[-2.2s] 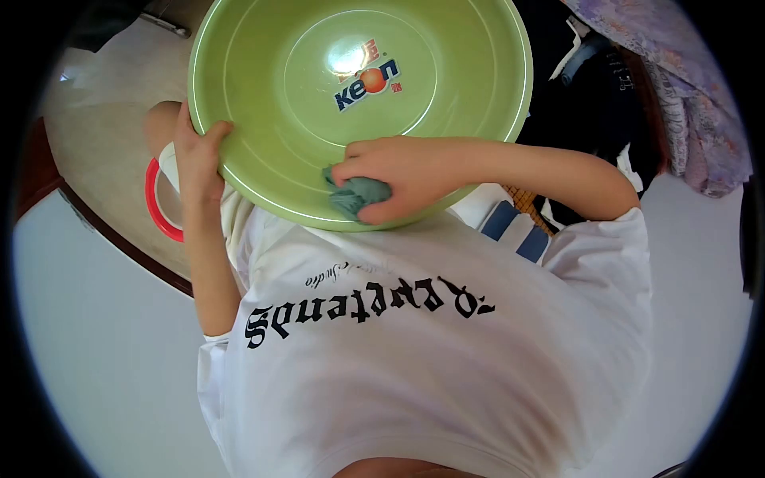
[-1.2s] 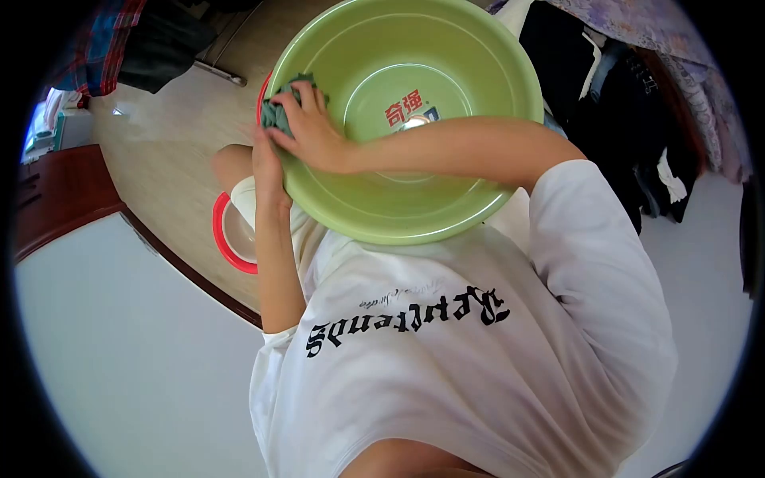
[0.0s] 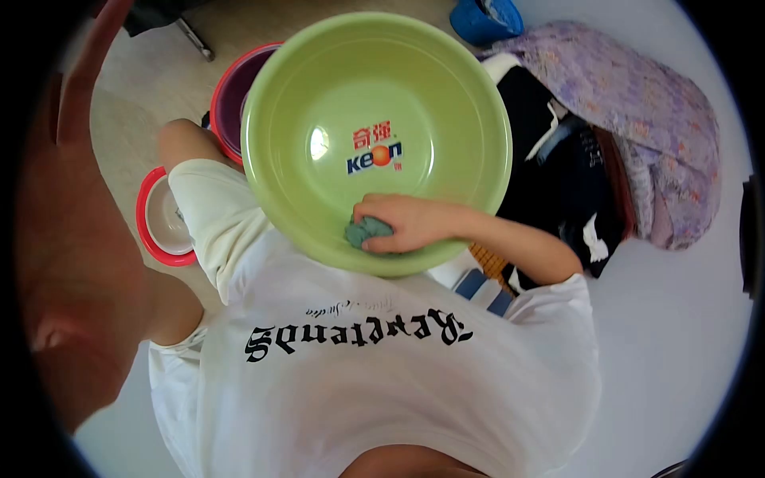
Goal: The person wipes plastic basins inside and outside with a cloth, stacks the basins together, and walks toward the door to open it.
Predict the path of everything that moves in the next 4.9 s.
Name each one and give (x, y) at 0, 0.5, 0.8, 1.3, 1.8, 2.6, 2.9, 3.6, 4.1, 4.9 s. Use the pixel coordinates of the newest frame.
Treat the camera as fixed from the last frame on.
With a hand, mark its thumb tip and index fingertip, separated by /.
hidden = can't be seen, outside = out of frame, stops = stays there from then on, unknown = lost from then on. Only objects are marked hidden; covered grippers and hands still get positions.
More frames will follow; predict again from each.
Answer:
green cleaning cloth: (367, 233) (363, 232) (362, 234) (363, 232) (328, 227) (299, 216) (288, 159) (291, 218) (353, 254) (264, 154)
right hand: (369, 248)/(363, 229) (366, 251)/(359, 229) (366, 251)/(359, 230) (366, 252)/(358, 229) (324, 238)/(324, 217) (302, 239)/(296, 213) (271, 153)/(278, 141) (288, 237)/(284, 212) (362, 273)/(345, 249) (256, 158)/(271, 139)

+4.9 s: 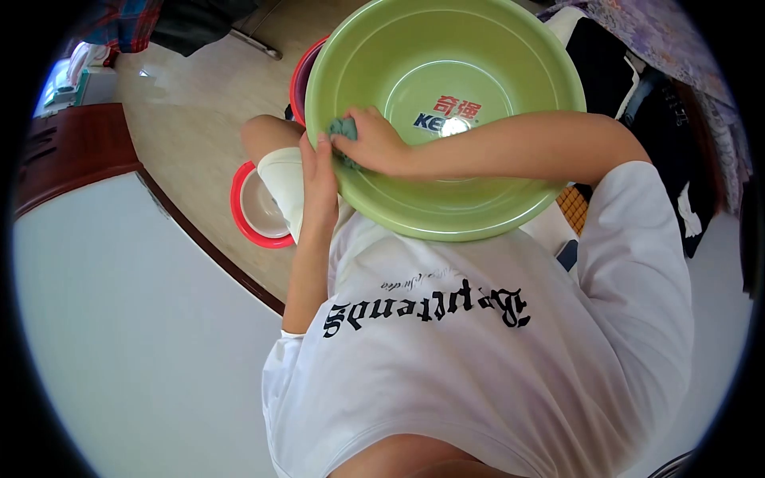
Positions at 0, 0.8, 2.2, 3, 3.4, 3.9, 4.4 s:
green plastic basin: (445, 117) (443, 104) (415, 116) (413, 117) (422, 116) (437, 110) (450, 110)
green cleaning cloth: (343, 135) (341, 93) (357, 108) (424, 220) (412, 216) (401, 201) (495, 218)
left hand: (322, 136)/(324, 122) (341, 155)/(316, 120) (336, 153)/(305, 129) (309, 103)/(295, 77) (310, 121)/(284, 103) (331, 148)/(308, 123) (329, 60)/(330, 28)
right hand: (334, 140)/(348, 120) (330, 93)/(350, 77) (341, 96)/(352, 84) (434, 246)/(420, 216) (417, 240)/(404, 213) (402, 221)/(396, 199) (510, 241)/(488, 208)

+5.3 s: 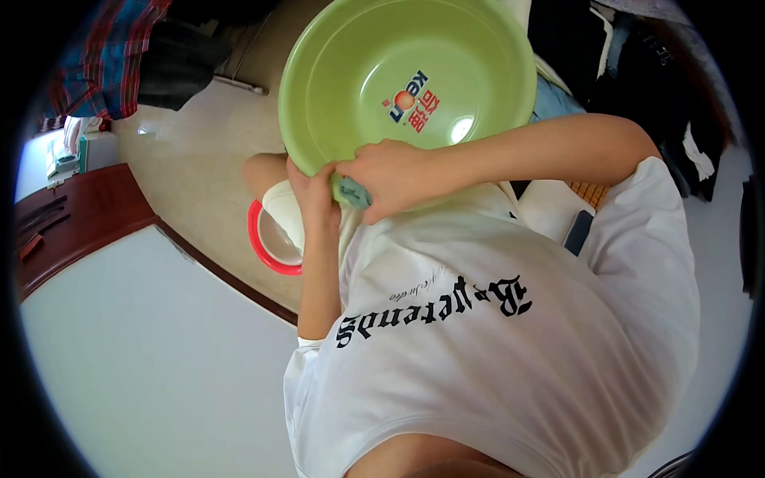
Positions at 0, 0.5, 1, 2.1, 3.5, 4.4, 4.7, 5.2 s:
green plastic basin: (408, 91) (411, 100) (412, 93) (406, 101) (252, 71) (265, 116) (266, 130) (292, 157)
green cleaning cloth: (350, 192) (464, 179) (422, 17) (518, 37) (297, 180) (260, 160) (271, 199) (273, 121)
left hand: (330, 157)/(311, 138) (300, 136)/(273, 95) (300, 129)/(278, 79) (302, 149)/(277, 111) (215, 96)/(223, 79) (213, 178)/(254, 140) (216, 205)/(257, 160) (316, 214)/(295, 190)
right hand: (372, 217)/(351, 182) (468, 198)/(457, 176) (441, 23)/(427, 20) (531, 30)/(518, 17) (304, 196)/(287, 157) (280, 192)/(232, 159) (295, 210)/(258, 209) (211, 115)/(197, 92)

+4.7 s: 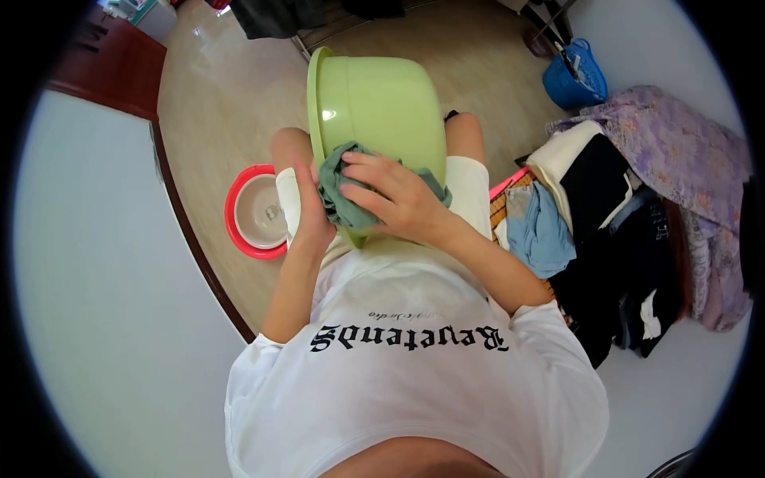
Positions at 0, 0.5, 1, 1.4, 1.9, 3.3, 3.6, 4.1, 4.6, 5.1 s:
green plastic basin: (377, 129) (387, 167) (406, 163) (378, 145) (379, 168) (305, 145) (301, 118) (337, 107) (361, 141) (369, 148)
green cleaning cloth: (353, 189) (389, 127) (422, 102) (347, 202) (399, 142) (397, 92) (391, 98) (284, 157) (325, 84) (406, 65)
left hand: (290, 155)/(343, 144) (381, 226)/(365, 193) (385, 254)/(375, 219) (280, 175)/(331, 160) (347, 235)/(337, 205) (239, 210)/(251, 188) (239, 188)/(250, 164) (239, 158)/(274, 122) (292, 169)/(305, 147) (268, 193)/(284, 171)
right hand: (359, 210)/(343, 190) (349, 79)/(347, 49) (371, 61)/(374, 43) (367, 225)/(351, 211) (382, 110)/(366, 76) (392, 76)/(385, 68) (386, 101)/(403, 85) (303, 187)/(280, 171) (308, 50)/(289, 30) (413, 26)/(402, 20)

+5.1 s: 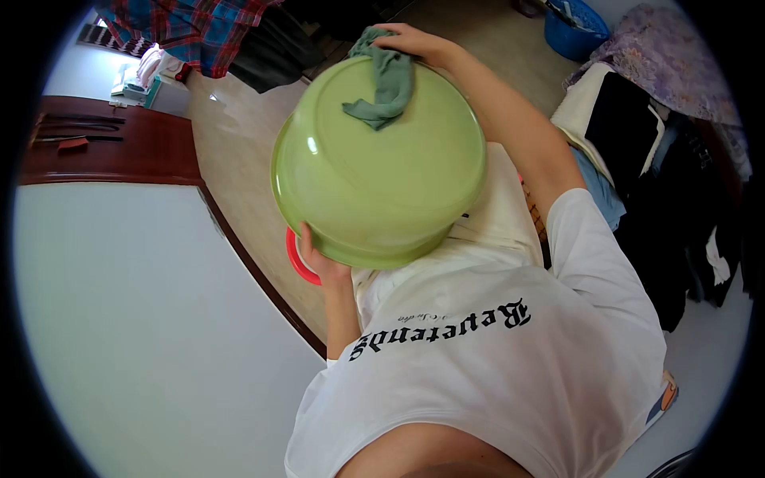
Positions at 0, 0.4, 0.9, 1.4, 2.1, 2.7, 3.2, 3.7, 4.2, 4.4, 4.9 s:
green plastic basin: (378, 163) (350, 147) (334, 133) (314, 156) (317, 154) (322, 161) (325, 162) (324, 168) (306, 166) (302, 171) (296, 184)
green cleaning cloth: (382, 79) (409, 65) (341, 158) (318, 158) (357, 149) (382, 104) (341, 176) (372, 131) (378, 173) (367, 159) (365, 219)
left hand: (301, 225)/(310, 203) (280, 220)/(289, 193) (281, 200)/(290, 171) (283, 200)/(294, 174) (267, 228)/(276, 201) (267, 244)/(274, 218) (264, 236)/(272, 211) (266, 242)/(272, 217) (259, 231)/(268, 204) (265, 219)/(276, 192) (255, 215)/(267, 189)
right hand: (371, 43)/(362, 41) (432, 57)/(427, 47) (359, 186)/(345, 160) (322, 166)/(301, 138) (360, 158)/(350, 132) (356, 80)/(347, 61) (352, 198)/(337, 180) (338, 89)/(327, 71) (387, 178)/(377, 161) (369, 162)/(361, 143) (378, 226)/(363, 221)

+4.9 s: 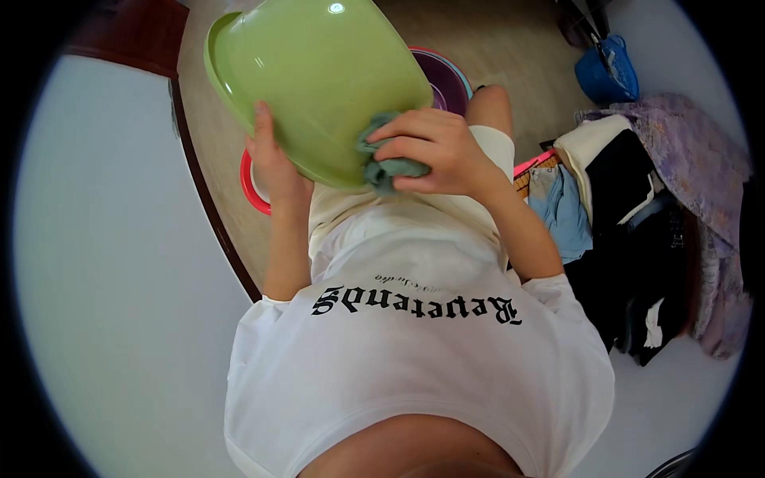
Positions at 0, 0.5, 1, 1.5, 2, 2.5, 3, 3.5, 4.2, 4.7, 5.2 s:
green plastic basin: (318, 86) (310, 86) (315, 85) (331, 88) (375, 90) (375, 74) (333, 60) (342, 73) (364, 95) (369, 81) (389, 21)
green cleaning cloth: (388, 155) (460, 106) (395, 125) (497, 58) outside (380, 56) (416, 128) (519, 90) (511, 85) (504, 93) (528, 115)
left hand: (255, 104)/(277, 81) (245, 109)/(264, 86) (257, 101)/(273, 78) (271, 98)/(288, 83) (315, 79)/(326, 69) (353, 101)/(366, 98) (261, 81)/(286, 65) (245, 125)/(263, 101) (271, 142)/(285, 122) (275, 103)/(293, 81) (405, 110)/(415, 83)
right hand: (397, 168)/(388, 157) (497, 83)/(462, 64) (402, 149)/(380, 121) (497, 34)/outside unknown

